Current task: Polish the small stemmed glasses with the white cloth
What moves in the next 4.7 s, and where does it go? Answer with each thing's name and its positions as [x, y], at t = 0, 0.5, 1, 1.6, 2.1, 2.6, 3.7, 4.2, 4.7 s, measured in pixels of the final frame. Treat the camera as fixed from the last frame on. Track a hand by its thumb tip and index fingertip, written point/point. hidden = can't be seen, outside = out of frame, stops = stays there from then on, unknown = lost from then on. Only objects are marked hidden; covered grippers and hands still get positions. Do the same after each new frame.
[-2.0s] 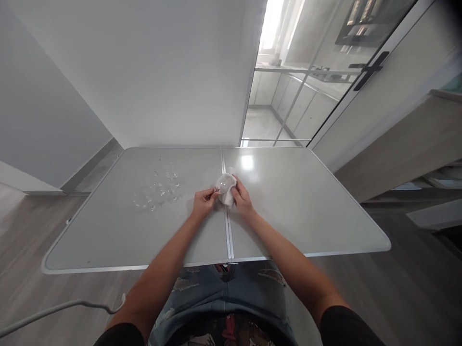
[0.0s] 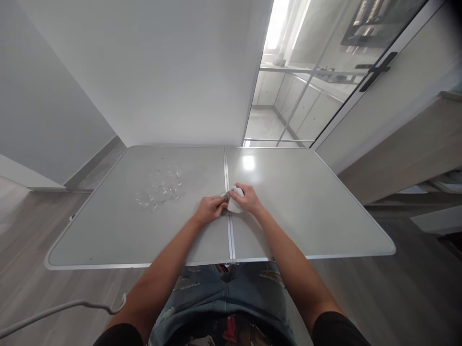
white cloth: [235, 201] [230, 195] [238, 194] [222, 201] [225, 197] [230, 205] [231, 207] [226, 196] [227, 199]
small clear stemmed glass: [230, 198] [230, 199] [232, 194] [219, 184] [221, 191] [220, 190] [219, 189] stops
left hand: [225, 203]/[226, 205] [227, 203]/[223, 209] [227, 201]/[226, 205] [221, 191]/[221, 197] [222, 200]/[229, 198] [216, 190]/[223, 182] [216, 194]/[221, 185] [221, 192]/[217, 182] [220, 192]/[218, 182]
right hand: [229, 193]/[234, 196] [229, 208]/[229, 195] [243, 180]/[239, 191] [221, 199]/[216, 194] [223, 198]/[223, 197] [229, 197]/[226, 200] [226, 200]/[225, 205] [225, 198]/[230, 201] [223, 199]/[229, 201]

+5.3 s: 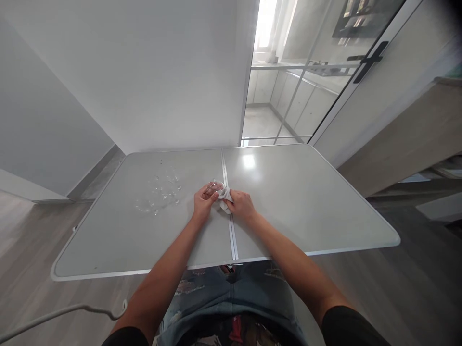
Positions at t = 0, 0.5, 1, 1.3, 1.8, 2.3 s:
white cloth: [225, 199] [230, 207] [230, 209] [224, 202] [232, 207] [229, 207]

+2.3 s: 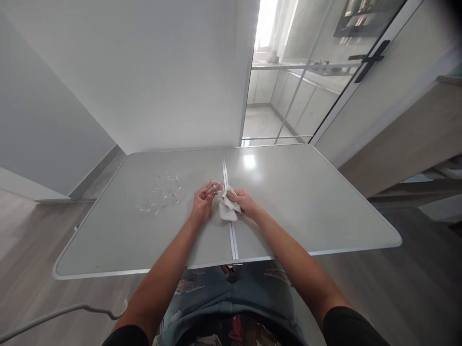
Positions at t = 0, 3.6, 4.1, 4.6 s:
left hand: [212, 196]/[217, 185] [222, 194]/[216, 194] stops

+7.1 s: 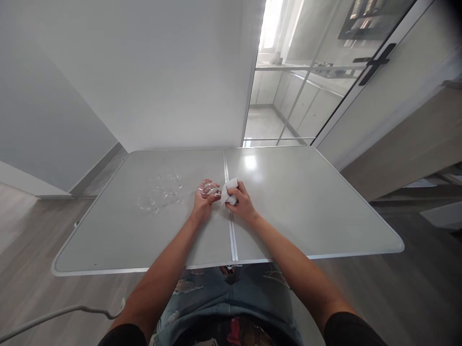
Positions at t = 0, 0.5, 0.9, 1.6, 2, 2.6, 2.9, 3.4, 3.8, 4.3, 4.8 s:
white cloth: [230, 192] [233, 204] [221, 202] [233, 189] [228, 195] [228, 204] [227, 200] [240, 204] [234, 202] [253, 184] [252, 184]
small clear stemmed glass: [210, 191] [212, 192] [207, 191] [212, 191] [213, 192] [211, 189] [207, 188] [209, 189] [222, 196] [255, 172] [254, 173]
left hand: [216, 195]/[210, 183] [221, 198]/[211, 185] [214, 190]/[209, 184] [221, 197]/[212, 184] [223, 194]/[218, 188] [211, 188]/[215, 184] [210, 187]/[210, 183] [216, 191]/[206, 181] [232, 206]/[222, 185] [223, 192]/[221, 197] [225, 193]/[223, 199]
right hand: [228, 202]/[228, 196] [228, 190]/[225, 194] [224, 207]/[220, 206] [228, 193]/[228, 192] [223, 204]/[221, 197] [235, 186]/[226, 196] [232, 189]/[230, 193] [232, 200]/[229, 192] [230, 199]/[228, 197] [249, 180]/[250, 179] [250, 182]/[251, 180]

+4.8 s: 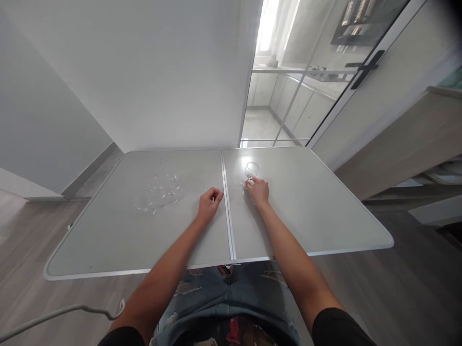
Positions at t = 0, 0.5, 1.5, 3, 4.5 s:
white cloth: [249, 185] [249, 183] [250, 192] [228, 180] [226, 193]
small clear stemmed glass: [171, 194] [171, 194] [171, 194] [208, 190] [219, 195]
left hand: [223, 193]/[220, 199] [202, 205]/[199, 209] [183, 193]/[175, 191] [215, 195]/[204, 190] [220, 203]/[214, 189]
right hand: [247, 182]/[248, 180] [246, 183]/[249, 180] [249, 191]/[255, 186] [231, 182]/[234, 173] [226, 192]/[222, 177]

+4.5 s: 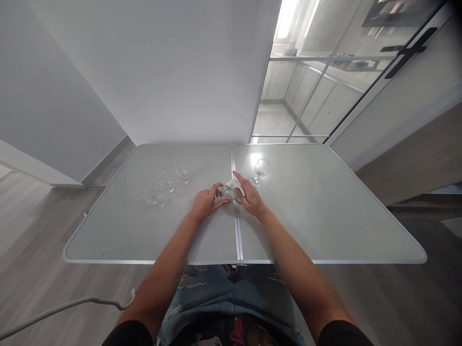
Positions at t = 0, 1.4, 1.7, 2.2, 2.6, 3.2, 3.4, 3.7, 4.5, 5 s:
right hand: [235, 190]/[232, 173] [236, 188]/[230, 179] [238, 183]/[232, 184] [238, 185]/[234, 177] [236, 188]/[232, 176] [238, 185]/[234, 172] [233, 188]/[227, 179] [239, 184]/[233, 177] [233, 186]/[227, 184] [232, 187]/[226, 182]

